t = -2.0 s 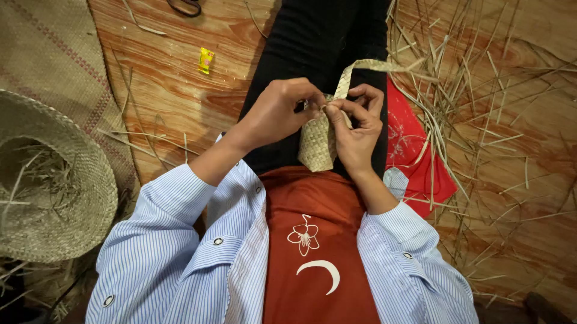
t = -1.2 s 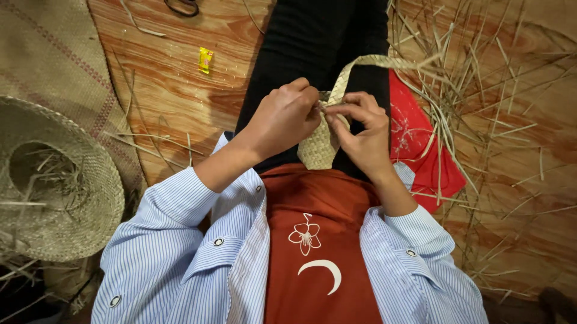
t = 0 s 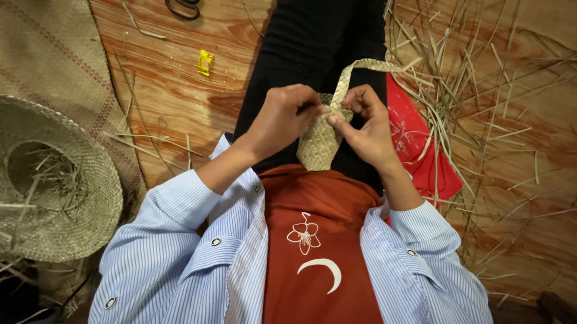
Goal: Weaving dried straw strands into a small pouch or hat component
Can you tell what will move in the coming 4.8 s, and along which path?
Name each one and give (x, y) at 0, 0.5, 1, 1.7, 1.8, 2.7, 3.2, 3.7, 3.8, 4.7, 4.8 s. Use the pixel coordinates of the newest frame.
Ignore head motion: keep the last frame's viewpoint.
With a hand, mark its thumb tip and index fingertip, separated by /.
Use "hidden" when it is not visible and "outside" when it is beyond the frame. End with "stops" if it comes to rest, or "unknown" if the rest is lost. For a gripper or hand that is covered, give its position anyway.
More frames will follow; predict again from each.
thin pink-handled weaving tool: hidden hidden hidden hidden hidden hidden (255, 118) (235, 147) (236, 148) (248, 153) hidden
left hand: (322, 108)/(319, 106) (322, 109)/(321, 108) (321, 110)/(320, 110) (325, 116)/(331, 97) (325, 118)/(330, 96) (314, 114)/(315, 113) (311, 117)/(311, 114) (305, 129)/(291, 135) (300, 133)/(294, 136) (305, 133)/(309, 136) (308, 137)/(312, 134)
right hand: (329, 116)/(346, 100) (331, 116)/(350, 100) (334, 114)/(352, 98) (330, 117)/(347, 106) (328, 119)/(346, 108) (325, 119)/(341, 108) (320, 125)/(327, 110) (325, 112)/(333, 103) (329, 114)/(340, 102) (330, 113)/(344, 104) (331, 113)/(345, 103)

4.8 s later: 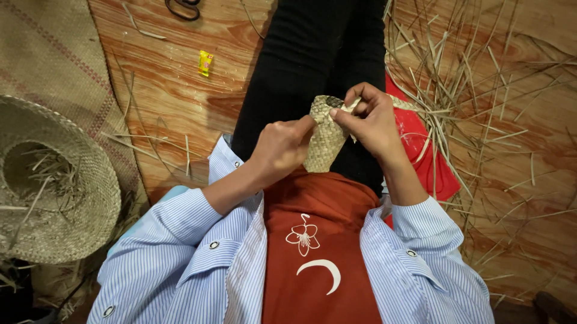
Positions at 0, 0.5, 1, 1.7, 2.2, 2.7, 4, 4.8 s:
small woven straw pouch with braided strap: (326, 136) (327, 135) (330, 134) (365, 211) (414, 209) (347, 79) (321, 66) (317, 67)
left hand: (308, 138)/(312, 135) (316, 132)/(318, 140) (321, 134)/(324, 144) (385, 205)/(385, 192) (426, 187)/(426, 189) (339, 96)/(335, 93) (322, 88)/(319, 87) (313, 98)/(308, 87)
right hand: (331, 113)/(345, 104) (333, 115)/(346, 105) (336, 115)/(348, 104) (389, 197)/(397, 199) (447, 210)/(450, 214) (352, 100)/(358, 95) (324, 95)/(329, 93) (329, 88)/(330, 90)

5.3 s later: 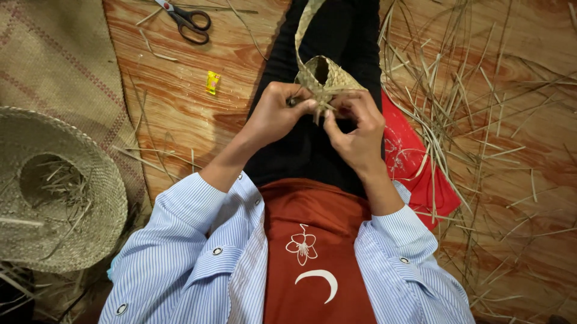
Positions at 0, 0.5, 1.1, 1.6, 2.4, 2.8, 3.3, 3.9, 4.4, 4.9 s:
small woven straw pouch with braided strap: (327, 86) (321, 141) (324, 137) (327, 131) (322, 128) (321, 132) (327, 161) (326, 139) (333, 135) (341, 129)
left hand: (322, 104)/(318, 105) (316, 110)/(316, 117) (315, 123)/(314, 122) (323, 116)/(320, 125) (316, 116)/(314, 125) (319, 120)/(320, 127) (319, 138)/(325, 137) (328, 130)/(327, 124) (325, 118)/(328, 115) (336, 120)/(340, 119)
right hand: (328, 109)/(333, 107) (330, 123)/(331, 123) (335, 124)/(337, 123) (328, 130)/(331, 126) (322, 132)/(323, 130) (329, 130)/(328, 130) (338, 132)/(354, 116) (353, 116)/(358, 128) (360, 117)/(363, 125) (363, 119)/(367, 123)

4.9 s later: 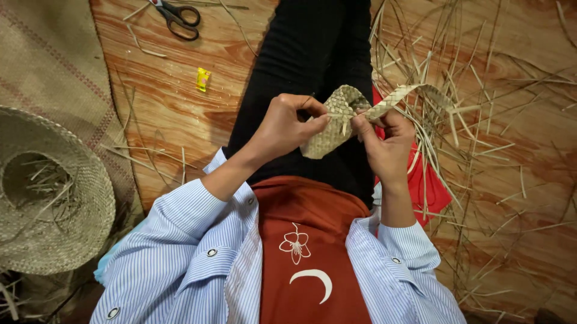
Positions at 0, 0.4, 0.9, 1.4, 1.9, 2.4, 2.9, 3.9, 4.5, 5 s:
small woven straw pouch with braided strap: (332, 125) (336, 129) (328, 147) (322, 149) (319, 150) (320, 150) (319, 144) (318, 149) stops
thin pink-handled weaving tool: hidden (268, 129) hidden hidden hidden hidden (301, 103) hidden (299, 101) (298, 99)
left hand: (327, 117)/(330, 115) (329, 130)/(327, 118) (322, 129)/(331, 126) (329, 129)/(330, 128) (327, 124)/(328, 124) (325, 127)/(334, 120) (318, 125)/(331, 119) (327, 139)/(331, 128) (323, 128)/(326, 120) (322, 126)/(327, 118)
right hand: (354, 115)/(358, 119) (347, 121)/(355, 109) (343, 130)/(351, 108) (330, 139)/(337, 137) (323, 144)/(333, 144) (329, 140)/(332, 141) (321, 146)/(322, 145) (324, 147)/(326, 148) (339, 140)/(343, 140) (336, 138)/(339, 136)

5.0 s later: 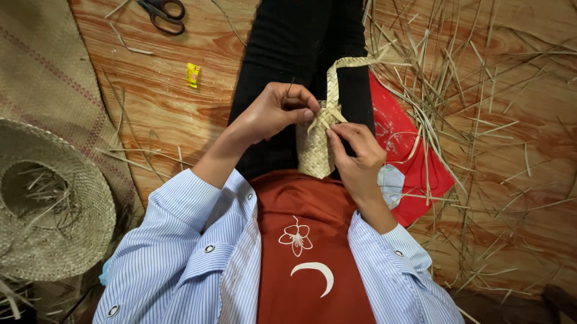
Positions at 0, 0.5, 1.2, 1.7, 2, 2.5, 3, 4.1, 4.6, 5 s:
small woven straw pouch with braided strap: (316, 142) (316, 142) (314, 142) (313, 142) (313, 140) (312, 139) (311, 140) (305, 137) stops
left hand: (315, 117)/(319, 108) (317, 120)/(322, 109) (323, 118)/(324, 109) (318, 121)/(323, 108) (320, 122)/(323, 113) (310, 114)/(312, 108) (312, 116)/(312, 114) (309, 112)/(307, 110) (309, 110)/(305, 108) (307, 108)/(311, 107)
right hand: (330, 129)/(332, 126) (332, 127)/(333, 126) (332, 119)/(336, 115) (333, 111)/(330, 105) (327, 110)/(330, 109) (317, 105)/(326, 102) (320, 117)/(323, 107) (318, 116)/(317, 110) (312, 111)/(314, 106) (316, 105)/(317, 104)

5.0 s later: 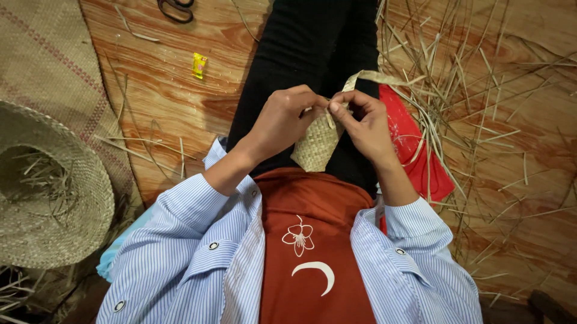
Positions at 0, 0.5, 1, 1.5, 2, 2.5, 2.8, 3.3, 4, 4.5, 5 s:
small woven straw pouch with braided strap: (318, 138) (322, 139) (322, 140) (320, 140) (318, 139) (314, 133) (314, 133) (311, 134) (312, 128) (336, 138) (331, 139)
black-handled scissors: (175, 8) (175, 8) (175, 8) (175, 8) (175, 8) (175, 8) (184, 6) (168, 44) (308, 72) (288, 76) (299, 82)
left hand: (322, 108)/(327, 107) (321, 109)/(330, 104) (321, 114)/(329, 118) (322, 116)/(325, 118) (316, 121)/(320, 117) (212, 43)/(209, 41) (178, 5)/(171, 7) (197, 52)/(179, 38) (284, 42)/(292, 46) (259, 62)/(273, 54) (282, 67)/(292, 62)
right hand: (330, 105)/(331, 105) (326, 112)/(332, 102) (330, 111)/(331, 102) (327, 111)/(329, 101) (327, 112)/(327, 104) (362, 98)/(351, 95) (354, 105)/(349, 103) (326, 115)/(328, 113) (346, 118)/(347, 119) (343, 116)/(340, 112) (343, 126)/(347, 123)

